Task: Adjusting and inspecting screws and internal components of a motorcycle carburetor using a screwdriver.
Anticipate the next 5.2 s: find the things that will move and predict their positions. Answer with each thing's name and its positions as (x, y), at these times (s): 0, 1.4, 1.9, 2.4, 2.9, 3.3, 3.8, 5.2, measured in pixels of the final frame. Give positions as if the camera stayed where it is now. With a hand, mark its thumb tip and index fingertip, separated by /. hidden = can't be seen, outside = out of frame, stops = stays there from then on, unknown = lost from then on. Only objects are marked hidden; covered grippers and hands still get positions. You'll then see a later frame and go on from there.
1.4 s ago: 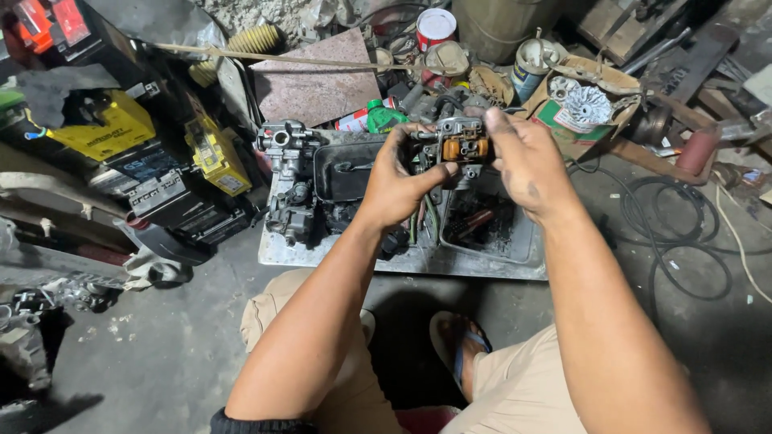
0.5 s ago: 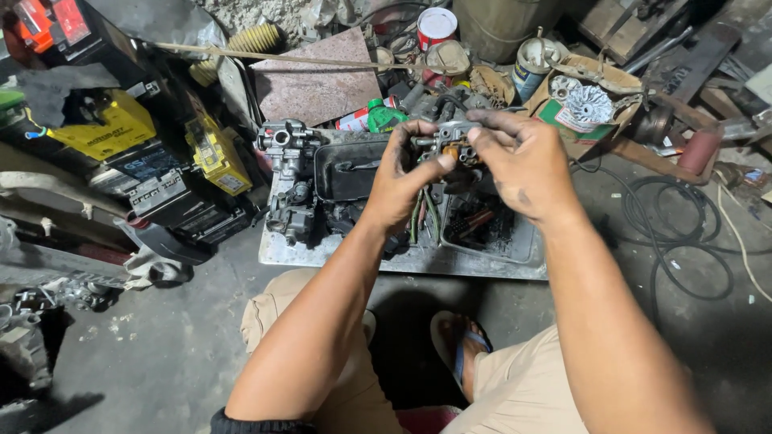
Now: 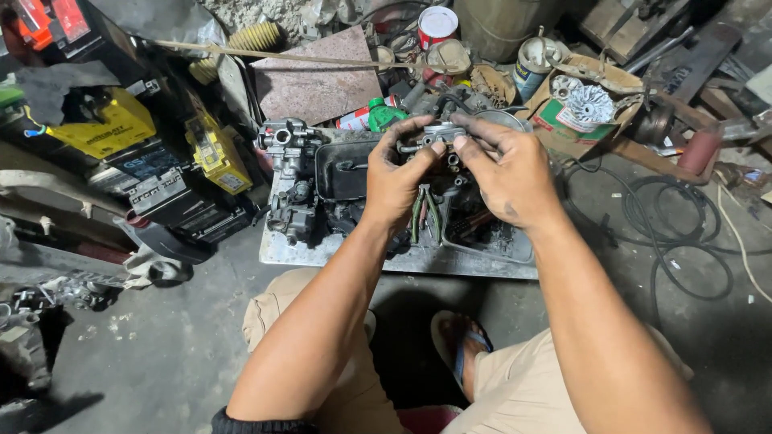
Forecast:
silver motorcycle carburetor with orange floats: (443, 154) (442, 157) (442, 159) (443, 160) (439, 159) (441, 164) (469, 169) (482, 163)
left hand: (443, 144)/(427, 118) (442, 146)/(428, 123) (438, 143)/(426, 121) (438, 145)/(427, 126) (446, 145)/(427, 128) (450, 144)/(431, 137) (475, 152)/(450, 140) (485, 147)/(458, 140)
right hand: (454, 139)/(452, 119) (458, 143)/(458, 130) (466, 134)/(466, 125) (462, 146)/(465, 132) (457, 139)/(464, 130) (460, 142)/(463, 134) (511, 127)/(512, 127) (502, 189)/(509, 198)

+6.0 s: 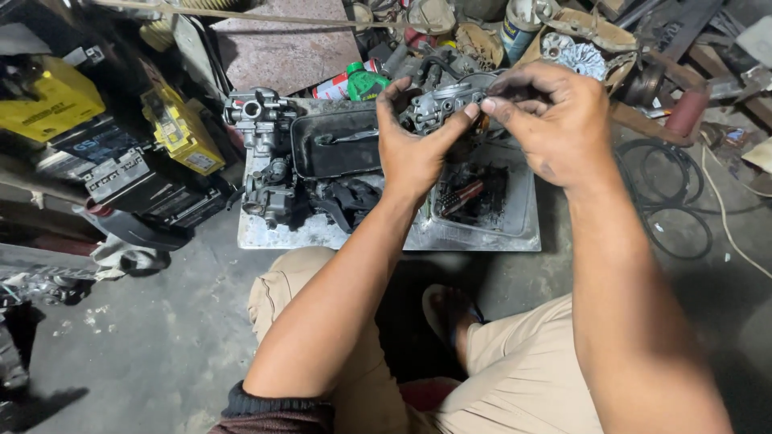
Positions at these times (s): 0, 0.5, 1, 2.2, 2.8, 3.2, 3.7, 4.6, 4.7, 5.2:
silver motorcycle carburetor with orange floats: (449, 115) (443, 107) (440, 109) stops
left hand: (466, 110)/(413, 86) (474, 111)/(402, 75) stops
right hand: (487, 100)/(494, 91) (490, 107)/(490, 90) (483, 112)/(484, 99) (486, 101)/(492, 99) (486, 102)/(491, 122) (489, 93)/(490, 120) stops

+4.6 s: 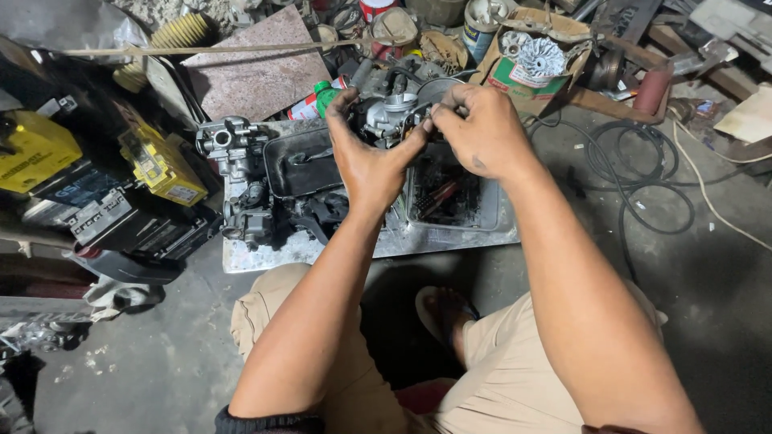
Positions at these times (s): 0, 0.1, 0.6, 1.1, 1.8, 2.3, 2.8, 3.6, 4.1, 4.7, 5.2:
silver motorcycle carburetor with orange floats: (392, 119) (392, 120) (390, 118) (392, 116) (391, 119) (390, 118) (392, 117) (389, 115) (385, 121) (364, 109) (296, 109)
screwdriver with American flag handle: (438, 197) (438, 197) (438, 197) (438, 197) (438, 197) (438, 197) (438, 197) (438, 197) hidden hidden (444, 120)
left hand: (428, 126)/(352, 91) (428, 126)/(352, 91) (430, 125)/(352, 89) (430, 125)/(352, 89) (429, 128)/(352, 89) (429, 128)/(353, 91) (429, 127)/(351, 87) (427, 126)/(348, 87) (415, 121)/(345, 96) (395, 111)/(321, 86) (337, 117)/(250, 82)
right hand: (434, 110)/(438, 124) (440, 111)/(442, 132) (434, 112)/(441, 127) (433, 106)/(440, 122) (434, 111)/(439, 124) (437, 112)/(438, 129) (443, 108)/(441, 126) (433, 113)/(444, 110) (440, 205)/(449, 199) (432, 199)/(434, 178) (471, 133)/(474, 106)

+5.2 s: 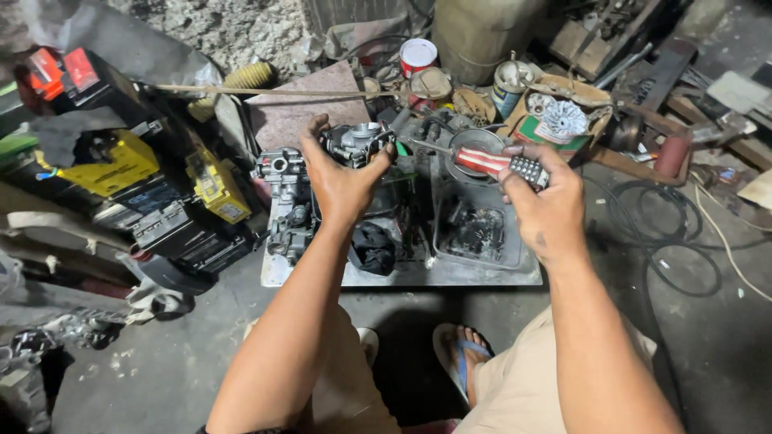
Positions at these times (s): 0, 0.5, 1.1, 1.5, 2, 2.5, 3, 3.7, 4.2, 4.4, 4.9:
silver motorcycle carburetor with orange floats: (357, 143) (372, 146) (371, 146) (368, 146) (370, 144) (374, 150) (388, 159) (395, 163) (393, 162) (400, 161) (414, 163)
screwdriver with American flag handle: (482, 162) (482, 164) (477, 169) (478, 171) (477, 165) (499, 206) (480, 211) (476, 227) (471, 231) (478, 229) (478, 229)
left hand: (390, 153)/(323, 120) (403, 152)/(337, 124) (404, 153)/(336, 119) (402, 154)/(334, 119) (402, 154)/(335, 119) (389, 143)/(328, 130) (398, 144)/(353, 141) (387, 143)/(365, 153) (361, 129)/(392, 139) (361, 129)/(397, 136) (367, 132)/(416, 143)
right hand: (505, 175)/(508, 153) (499, 175)/(500, 156) (516, 160)/(503, 165) (530, 157)/(504, 180) (516, 162)/(510, 169) (510, 202)/(522, 189) (483, 206)/(494, 205) (486, 219)/(496, 231) (486, 232)/(492, 230) (468, 192)/(470, 178) (441, 173)/(452, 143)

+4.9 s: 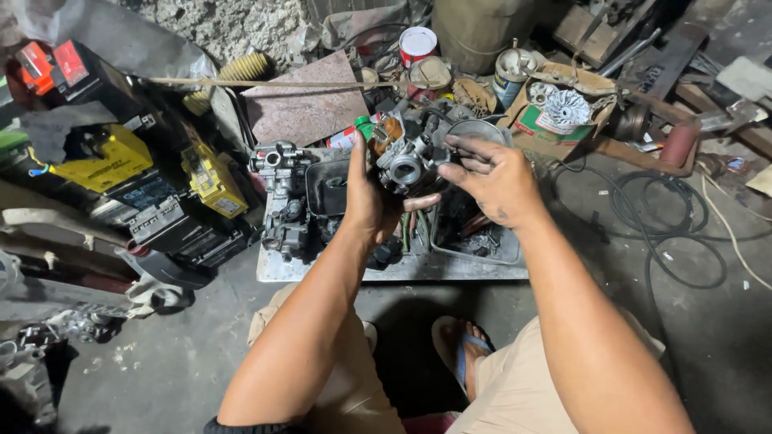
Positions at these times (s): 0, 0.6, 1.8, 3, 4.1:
silver motorcycle carburetor with orange floats: (407, 157) (409, 156) (397, 147) (413, 147) (378, 142)
left hand: (355, 126)/(408, 135) (410, 146)/(381, 147) (413, 147)/(369, 138) (439, 172)/(385, 126) (400, 137)/(357, 131)
right hand: (434, 167)/(445, 136) (443, 151)/(445, 152) (449, 151)/(451, 143) (459, 164)/(460, 147) (480, 213)/(481, 214)

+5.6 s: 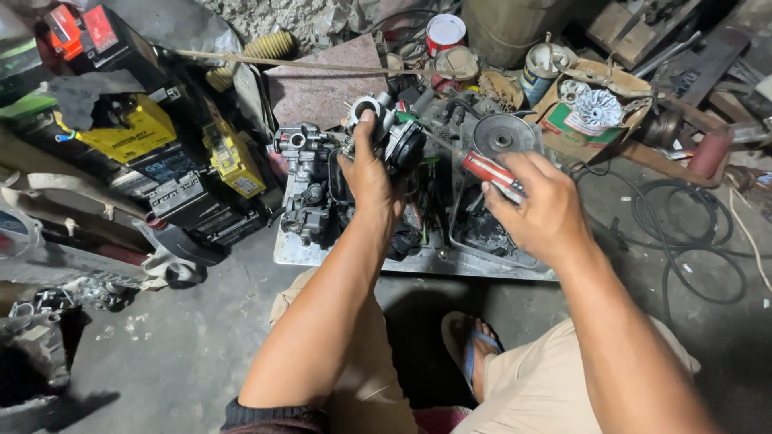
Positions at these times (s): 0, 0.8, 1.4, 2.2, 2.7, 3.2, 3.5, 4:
silver motorcycle carburetor with orange floats: (386, 133) (378, 130) (366, 133) (372, 134) (367, 131) (366, 129) (367, 134) (374, 131)
screwdriver with American flag handle: (485, 170) (486, 175) (474, 163) (482, 173) (477, 169) (476, 176) (472, 182) (478, 189)
left hand: (366, 117)/(349, 144) (366, 120)/(346, 141) (354, 122)/(336, 141) (358, 128)/(335, 147) (357, 118)/(332, 138) (356, 121)/(334, 135) (355, 121)/(337, 138) (366, 117)/(345, 124)
right hand: (489, 186)/(498, 163) (534, 160)/(509, 170) (509, 165)/(505, 163) (539, 150)/(491, 198) (536, 160)/(508, 171) (523, 161)/(491, 210) (467, 196)/(484, 178) (506, 167)/(485, 192)

